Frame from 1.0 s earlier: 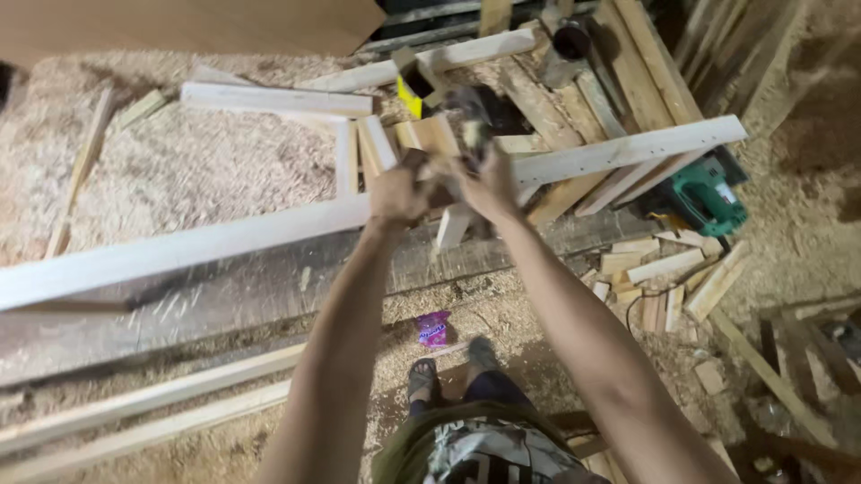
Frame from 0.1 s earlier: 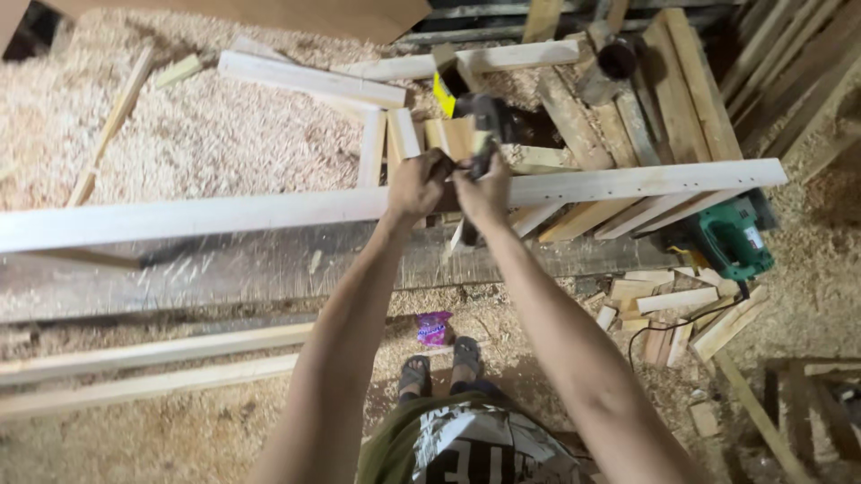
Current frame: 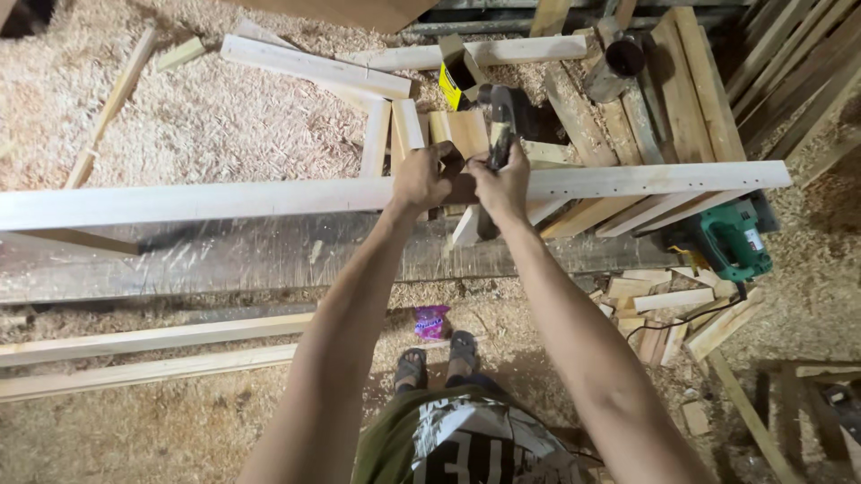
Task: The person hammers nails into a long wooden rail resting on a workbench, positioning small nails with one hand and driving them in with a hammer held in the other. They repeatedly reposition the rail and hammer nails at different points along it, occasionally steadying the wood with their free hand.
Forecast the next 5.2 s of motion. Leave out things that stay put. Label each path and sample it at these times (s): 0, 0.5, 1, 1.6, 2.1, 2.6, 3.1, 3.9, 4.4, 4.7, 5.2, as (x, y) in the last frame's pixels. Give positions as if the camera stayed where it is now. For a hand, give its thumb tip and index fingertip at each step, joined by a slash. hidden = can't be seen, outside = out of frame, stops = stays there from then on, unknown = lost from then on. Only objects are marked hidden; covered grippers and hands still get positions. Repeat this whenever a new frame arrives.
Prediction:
claw hammer: (499, 148) (506, 162) (515, 162) (556, 202) (527, 213) (532, 206) (513, 166) (512, 166) (511, 165) (513, 167) (500, 164)
short pale wooden slat: (467, 226) (467, 226) (467, 226) (467, 226) (467, 226) (467, 226) (475, 223) stops
left hand: (442, 177)/(450, 154) (463, 175)/(469, 164) (475, 178)/(477, 162) (482, 178)/(488, 185) (479, 183)/(485, 188) (473, 188)/(488, 180) (471, 218)/(457, 206) (479, 201)/(468, 195) stops
right hand: (474, 165)/(485, 153) (483, 168)/(497, 158) (492, 161)/(502, 162) (537, 205)/(542, 206) (516, 216)/(522, 192) (518, 204)/(529, 190) (498, 167)/(510, 155) (493, 164)/(506, 154) (490, 155)/(502, 136) (497, 170)/(518, 134) (481, 183)/(494, 148)

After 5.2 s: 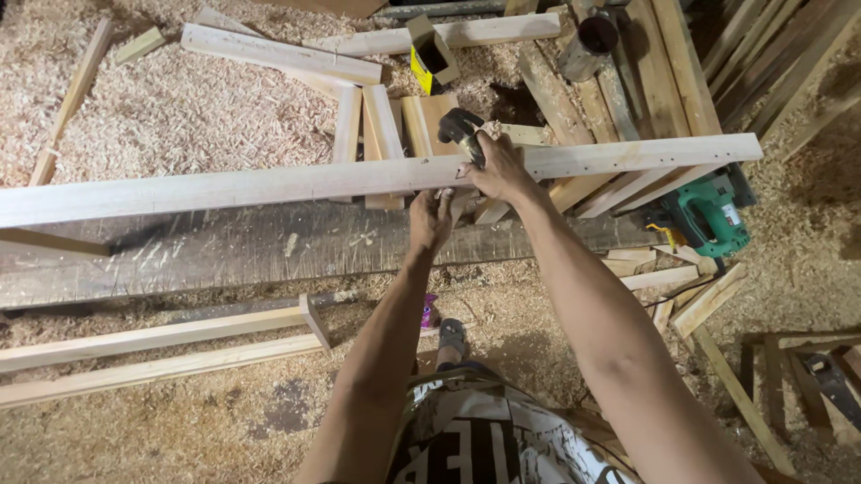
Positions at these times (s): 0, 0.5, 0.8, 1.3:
claw hammer: (475, 148) (475, 145) (487, 156) (497, 199)
left hand: (452, 184)/(451, 180) (444, 191)/(433, 186) (425, 136)/(410, 155) (420, 143)/(415, 160)
right hand: (457, 167)/(468, 131) (455, 164)/(472, 127) (469, 155)/(476, 149) (480, 192)/(481, 201)

